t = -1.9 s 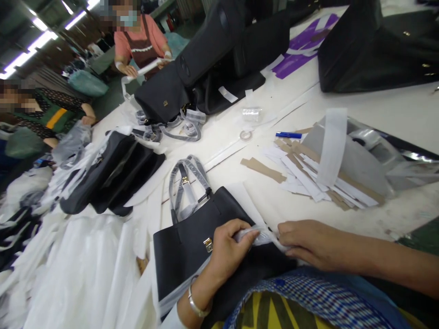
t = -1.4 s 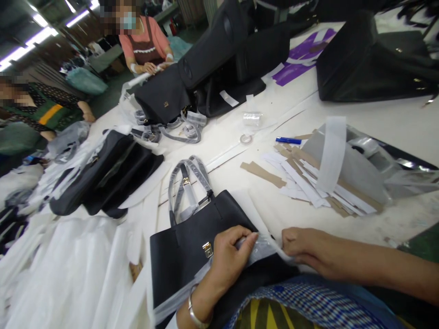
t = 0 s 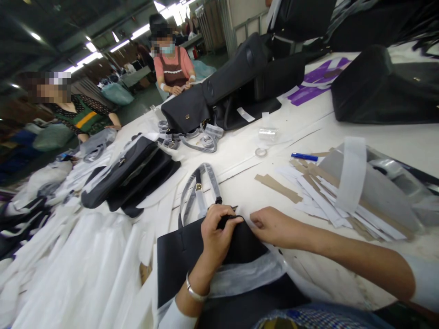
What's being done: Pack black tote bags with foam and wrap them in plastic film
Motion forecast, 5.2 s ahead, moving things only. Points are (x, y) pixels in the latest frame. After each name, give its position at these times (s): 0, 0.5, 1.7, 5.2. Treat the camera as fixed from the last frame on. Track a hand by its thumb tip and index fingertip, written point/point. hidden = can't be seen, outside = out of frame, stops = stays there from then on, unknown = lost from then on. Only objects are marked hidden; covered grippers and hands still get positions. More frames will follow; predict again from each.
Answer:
white foam strip: (271, 249) (268, 244) (267, 248) (261, 253)
left hand: (238, 216)/(234, 218) (232, 215)/(229, 220) (225, 209)/(224, 212) unknown
right hand: (250, 233)/(265, 233) (242, 232)/(244, 234) (241, 231)/(251, 234) (279, 288)/(273, 280)

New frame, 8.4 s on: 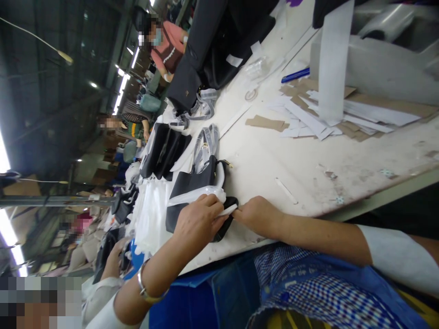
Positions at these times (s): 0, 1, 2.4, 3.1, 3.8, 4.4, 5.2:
black tote bag with gold clasp: (195, 199) (192, 208) (220, 206) (238, 194) stops
white foam strip: (222, 199) (215, 205) (198, 164) hidden hidden hidden hidden
left hand: (225, 216)/(220, 217) (224, 244)/(205, 221) (215, 229)/(201, 216) (196, 168)/(190, 160) (214, 164)/(216, 158) (210, 165)/(213, 168) (218, 169)/(220, 170)
right hand: (237, 216)/(237, 218) (231, 224)/(224, 221) (202, 189)/(202, 180) (199, 174)/(196, 176) (198, 140)/(196, 136) (200, 148)/(196, 147) (206, 156)/(205, 156)

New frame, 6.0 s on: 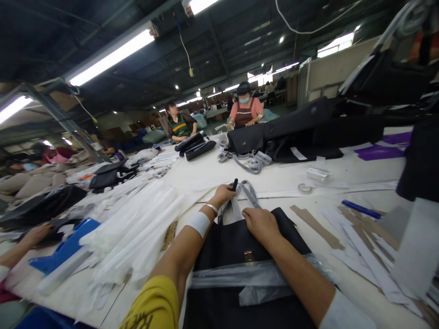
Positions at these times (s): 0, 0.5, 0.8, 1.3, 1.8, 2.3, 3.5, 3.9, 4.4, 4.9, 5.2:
black tote bag with gold clasp: (250, 274) (255, 285) (260, 288) (261, 289) (261, 291) (263, 292) (252, 279) (253, 261) (252, 255) (254, 255) (258, 266)
left hand: (237, 193)/(234, 190) (251, 232)/(245, 231) (252, 267)/(258, 259) (255, 281)/(263, 266) (252, 282)/(240, 277) (274, 328)/(255, 316) (230, 200)/(231, 191) (240, 182)/(238, 181) (239, 175)/(239, 176) (235, 137)/(229, 153) (240, 144)/(228, 158)
right hand: (244, 213)/(245, 217) (249, 201)/(244, 197) (248, 202)/(242, 200) (245, 203)/(240, 205) (245, 204)/(241, 209) (243, 203)/(239, 207) (240, 219)/(234, 218) (240, 220)/(233, 221) (243, 214)/(236, 207) (248, 199)/(244, 192) (249, 197)/(243, 190)

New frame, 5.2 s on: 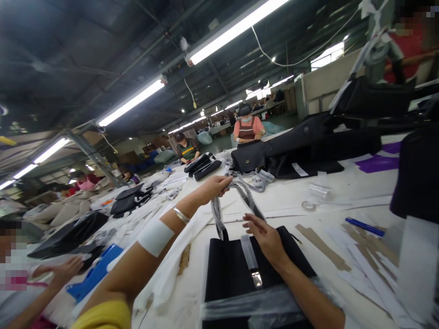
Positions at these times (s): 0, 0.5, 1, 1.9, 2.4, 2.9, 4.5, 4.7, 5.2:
black tote bag with gold clasp: (259, 288) (262, 293) (259, 291) (250, 248) (246, 232) (252, 254) (261, 299) stops
plastic-wrapped strap bundle: (265, 176) (265, 176) (265, 176) (265, 175) (262, 175) hidden (248, 217) (252, 219) (243, 226)
left hand: (238, 178)/(230, 190) (251, 220)/(250, 224) (255, 218)/(258, 222) unknown
right hand: (250, 222)/(246, 215) (259, 216)/(258, 214) (267, 212)/(269, 214) (249, 182)/(252, 181) (255, 182)/(257, 181) unknown

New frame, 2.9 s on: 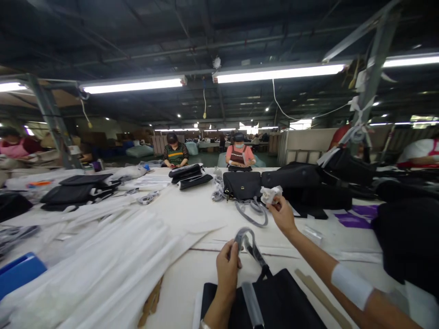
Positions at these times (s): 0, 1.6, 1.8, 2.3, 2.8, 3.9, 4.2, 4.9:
black tote bag with gold clasp: (264, 306) outside outside outside outside outside outside outside
plastic-wrapped strap bundle: hidden (262, 255) (266, 258) (249, 265) (246, 254) (254, 244) (252, 250) (252, 254)

